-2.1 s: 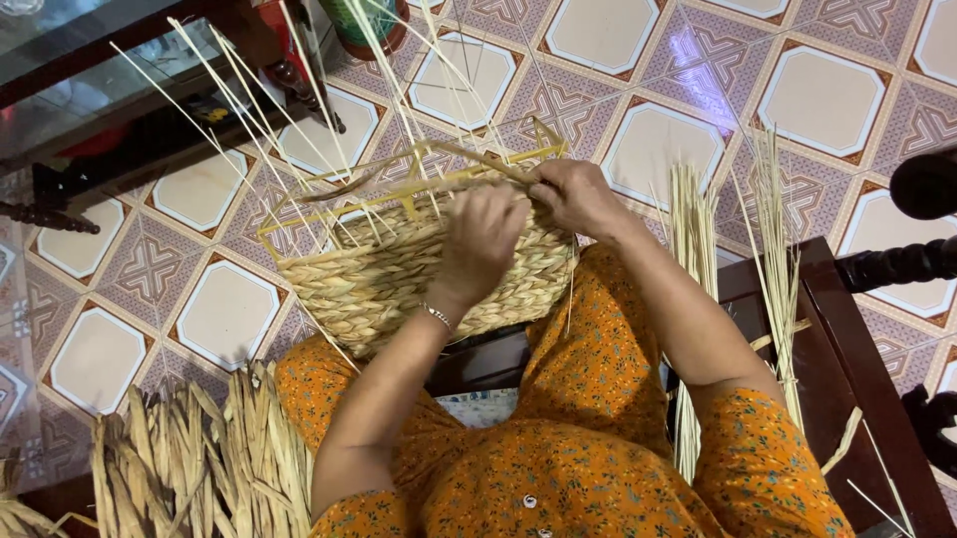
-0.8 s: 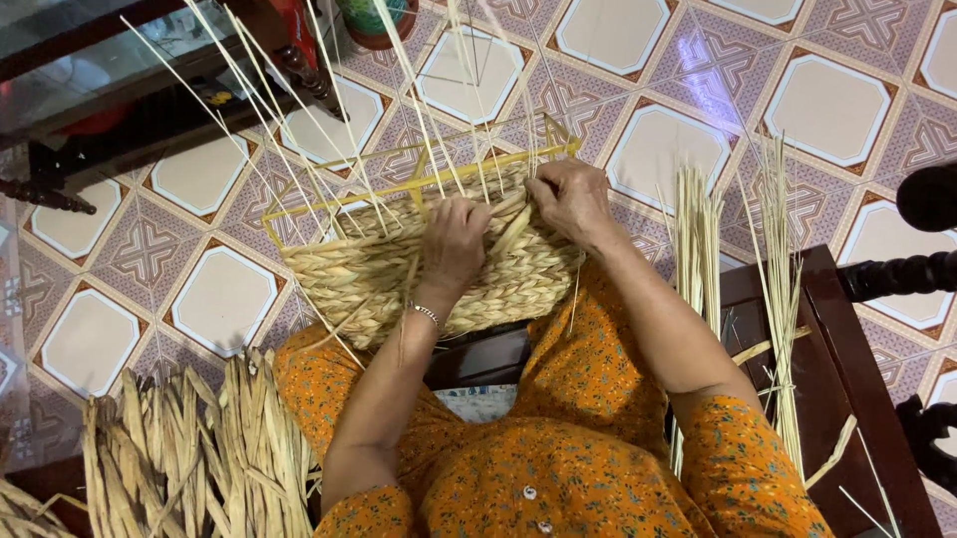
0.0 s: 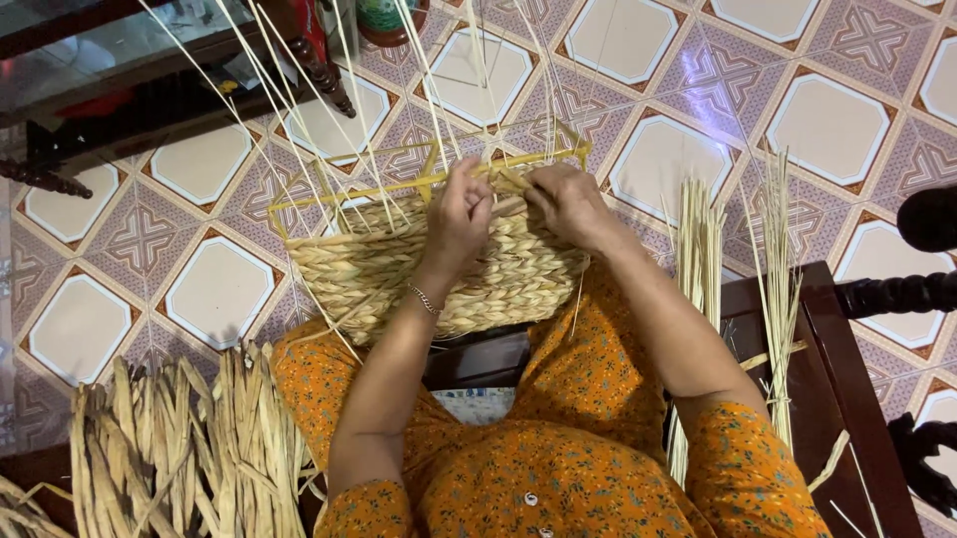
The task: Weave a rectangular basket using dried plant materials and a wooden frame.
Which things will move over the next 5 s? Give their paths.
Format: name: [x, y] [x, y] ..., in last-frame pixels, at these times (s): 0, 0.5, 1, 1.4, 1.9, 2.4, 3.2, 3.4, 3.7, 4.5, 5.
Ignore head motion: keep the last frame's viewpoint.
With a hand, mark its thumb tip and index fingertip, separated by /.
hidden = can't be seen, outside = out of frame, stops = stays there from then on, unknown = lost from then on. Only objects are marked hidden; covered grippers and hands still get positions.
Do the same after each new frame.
woven basket on yellow frame: [431, 260] [434, 262] [442, 259] [443, 254] [466, 249] [470, 224] [458, 246] [446, 250] [438, 253] [442, 257] [432, 261]
long dried plant strand: hidden hidden hidden hidden hidden hidden hidden [343, 280] [372, 269] [393, 272] [375, 295]
left hand: [485, 194]/[486, 171] [504, 204]/[509, 223] [500, 208]/[486, 196] [476, 204]/[470, 207] [253, 336]/[251, 335] [270, 369]/[271, 366] [338, 254]/[339, 244] [458, 219]/[452, 206] [501, 196]/[496, 195] [475, 260]/[475, 248] [484, 211]/[486, 205]
right hand: [526, 194]/[530, 197] [522, 189]/[520, 191] [521, 189]/[529, 199] [522, 187]/[525, 179] [552, 176]/[550, 173] [556, 158]/[555, 155] [538, 177]/[540, 172] [530, 190]/[530, 183] [525, 206]/[527, 200] [512, 192]/[511, 183] [504, 194]/[512, 193]

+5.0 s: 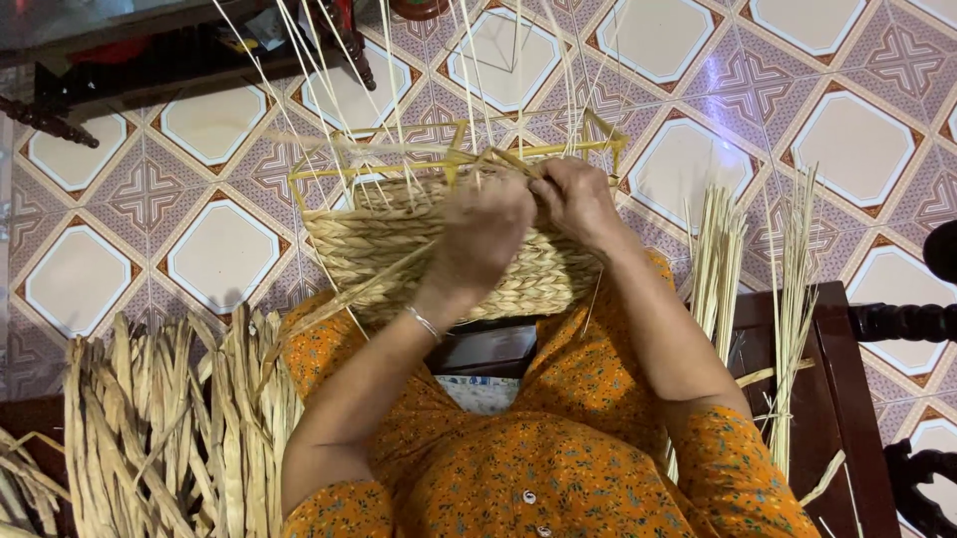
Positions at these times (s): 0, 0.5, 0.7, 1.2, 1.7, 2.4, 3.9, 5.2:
long dried plant strand: [392, 271] [383, 293] [385, 323] [460, 285] [462, 278] [401, 214] [476, 225] [441, 176]
left hand: [515, 196]/[518, 191] [515, 173]/[515, 177] [499, 192]/[518, 208] [467, 202]/[472, 188] [458, 225]/[450, 217] [487, 209]/[493, 212] [470, 227]/[462, 234] [463, 214]/[470, 188]
right hand: [533, 182]/[541, 181] [541, 181]/[544, 183] [530, 180]/[532, 174] [529, 189]/[543, 197] [531, 172]/[542, 156] [528, 190]/[530, 191] [519, 183]/[524, 195] [503, 199]/[503, 199]

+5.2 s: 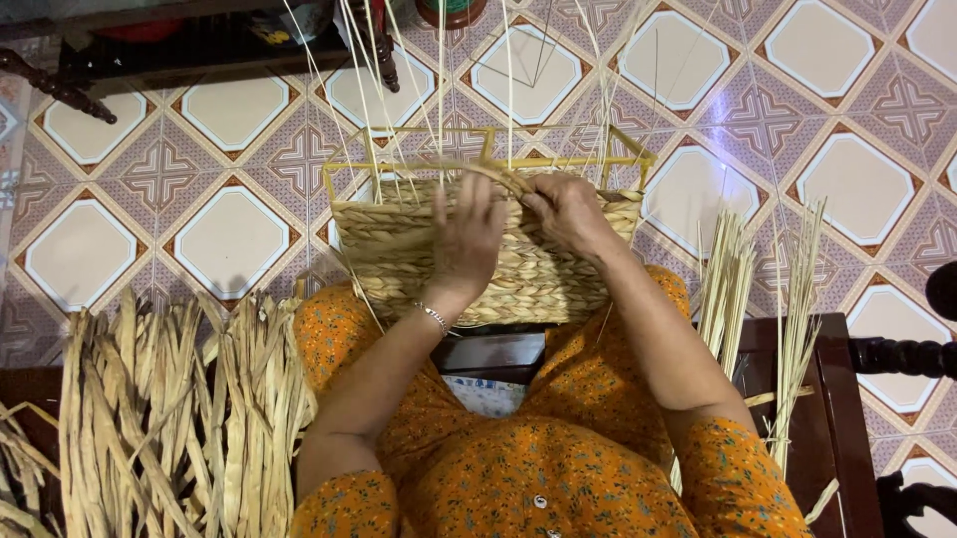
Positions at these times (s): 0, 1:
long dried plant strand: [467, 169] [509, 231]

